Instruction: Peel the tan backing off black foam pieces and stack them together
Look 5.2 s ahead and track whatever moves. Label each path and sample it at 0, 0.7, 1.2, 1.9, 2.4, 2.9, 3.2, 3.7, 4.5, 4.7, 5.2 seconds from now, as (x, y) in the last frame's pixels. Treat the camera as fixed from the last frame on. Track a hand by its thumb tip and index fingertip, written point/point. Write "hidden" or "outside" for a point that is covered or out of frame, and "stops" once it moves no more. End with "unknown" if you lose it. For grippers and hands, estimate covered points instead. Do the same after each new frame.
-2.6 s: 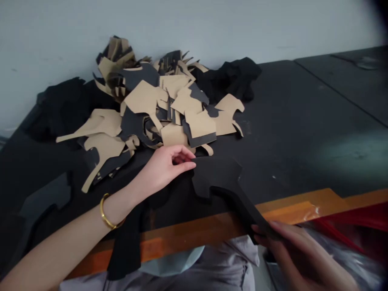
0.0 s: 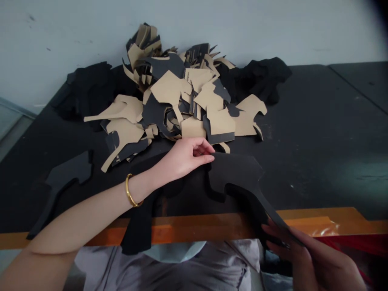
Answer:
right hand: (284, 243)/(273, 225) (287, 241)/(279, 230) (306, 236)/(300, 224) (301, 241)/(294, 230) unknown

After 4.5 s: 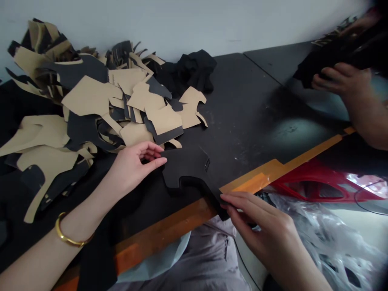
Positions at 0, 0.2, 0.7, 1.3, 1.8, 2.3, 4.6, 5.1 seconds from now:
black foam piece with long tail: (188, 164) (188, 164) (188, 163) (187, 163) (188, 165) (187, 164) (196, 159) (261, 127)
left hand: (168, 159)/(162, 153) (168, 160)/(163, 153) (169, 159)/(162, 153) (169, 160)/(163, 153) (169, 159)/(162, 153) (169, 160)/(163, 153) outside/(55, 279) outside/(58, 278)
right hand: (233, 208)/(222, 200) (231, 206)/(219, 199) (231, 206)/(217, 202) (231, 207)/(214, 201) (241, 211)/(215, 202) (260, 217)/(232, 191) (218, 188)/(211, 176) (293, 158)/(281, 138)

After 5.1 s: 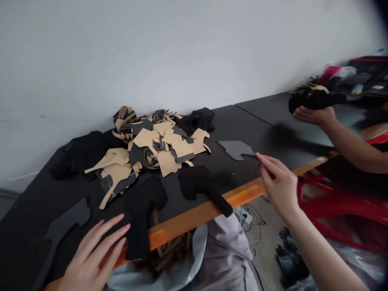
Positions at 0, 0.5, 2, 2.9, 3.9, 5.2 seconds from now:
black foam piece with long tail: (237, 149) (225, 154) (233, 154) stops
black foam piece with long tail: (116, 174) (116, 174) (171, 236) (175, 263) (175, 264) (184, 285)
left hand: (118, 243)/(129, 227) (96, 225)/(101, 215) (158, 237)/(154, 216) (175, 242)/(172, 247) (179, 238)/(178, 240) outside
right hand: (262, 166)/(254, 155) (230, 159)/(225, 147) (166, 236)/(167, 237) (177, 242)/(177, 249) (182, 238)/(183, 246) (189, 226)/(193, 212)

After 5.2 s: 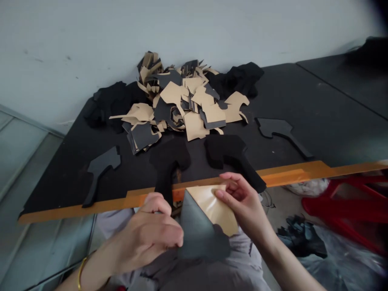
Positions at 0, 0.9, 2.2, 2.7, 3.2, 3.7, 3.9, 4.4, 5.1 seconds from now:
black foam piece with long tail: (199, 233) (36, 249) (158, 178) (171, 149) stops
left hand: (177, 234)/(179, 245) (67, 178)/(77, 177) (142, 155)/(148, 142) (176, 131)/(175, 124) (177, 135)/(176, 131) (179, 136)/(177, 132) stops
right hand: (216, 190)/(219, 178) (202, 211)/(198, 207) (216, 274)/(196, 256) (182, 205)/(176, 201) (184, 201)/(178, 194) stops

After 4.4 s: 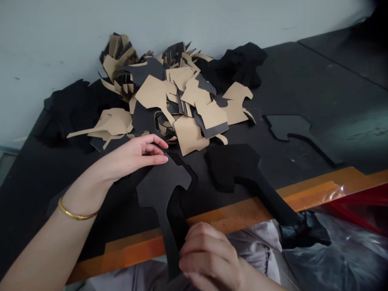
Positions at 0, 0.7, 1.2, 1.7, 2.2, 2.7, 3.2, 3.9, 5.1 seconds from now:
black foam piece with long tail: (162, 183) (162, 183) (163, 183) (164, 183) (167, 183) (168, 183) (169, 183) (168, 184) (171, 195)
left hand: (169, 157)/(167, 150) (171, 159)/(168, 150) (171, 159)/(168, 151) (171, 161)/(168, 152) (168, 168)/(169, 154) (167, 168)/(170, 154) (169, 168)/(170, 155) (169, 168)/(170, 152) (183, 182)/(166, 150)
right hand: (192, 279)/(179, 268) (191, 280)/(179, 265) (191, 281)/(179, 266) (192, 273)/(180, 267) (194, 263)/(183, 263) (197, 256)/(186, 258) (202, 254)/(189, 254) (201, 230)/(180, 223) (180, 224)/(175, 197)

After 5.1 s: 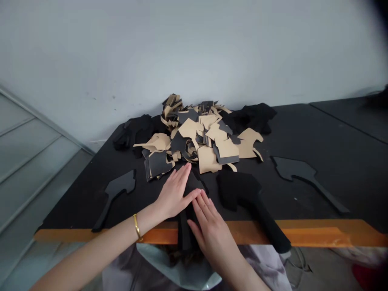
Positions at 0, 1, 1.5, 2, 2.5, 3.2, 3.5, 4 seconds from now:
black foam piece with long tail: (188, 198) (147, 185) (113, 192) stops
black foam piece with tan backing: (227, 148) (227, 148) (227, 148) (233, 136) (234, 150) outside outside outside
left hand: (199, 188)/(191, 165) (149, 190)/(143, 159) (201, 162)/(205, 156) (227, 140)/(226, 141) (229, 137)/(223, 138) (235, 280)/(234, 256) (228, 276)/(226, 250) (234, 282)/(234, 257)
right hand: (191, 218)/(191, 198) (212, 223)/(200, 210) (212, 230)/(198, 219) unknown

